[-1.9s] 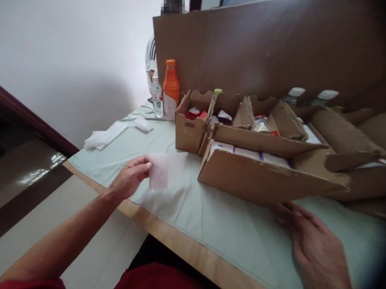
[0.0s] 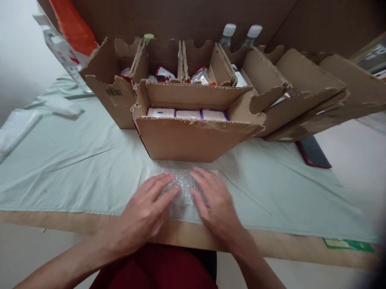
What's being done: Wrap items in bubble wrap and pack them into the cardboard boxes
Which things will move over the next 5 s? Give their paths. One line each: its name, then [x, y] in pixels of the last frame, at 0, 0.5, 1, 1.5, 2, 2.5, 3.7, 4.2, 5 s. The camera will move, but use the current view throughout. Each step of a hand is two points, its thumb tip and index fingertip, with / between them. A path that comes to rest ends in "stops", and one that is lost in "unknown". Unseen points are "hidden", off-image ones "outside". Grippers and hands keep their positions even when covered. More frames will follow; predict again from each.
clear bubble wrap sheet: [182, 191] [186, 183] [184, 187] [183, 188] [180, 191] [182, 192] [182, 192] [182, 192] [174, 196]
left hand: [162, 196]/[178, 187] [166, 207]/[169, 180] [176, 202]/[181, 180] [167, 207]/[171, 183] [172, 209]/[175, 183] [159, 198]/[164, 180] [141, 206]/[152, 198] [161, 199]/[169, 182] [138, 204]/[143, 196]
right hand: [196, 186]/[189, 172] [210, 201]/[217, 177] [180, 190]/[177, 171] [210, 198]/[214, 176] [182, 204]/[177, 185] [217, 200]/[213, 187] [237, 208]/[223, 204] [185, 201]/[182, 182] [212, 191]/[210, 192]

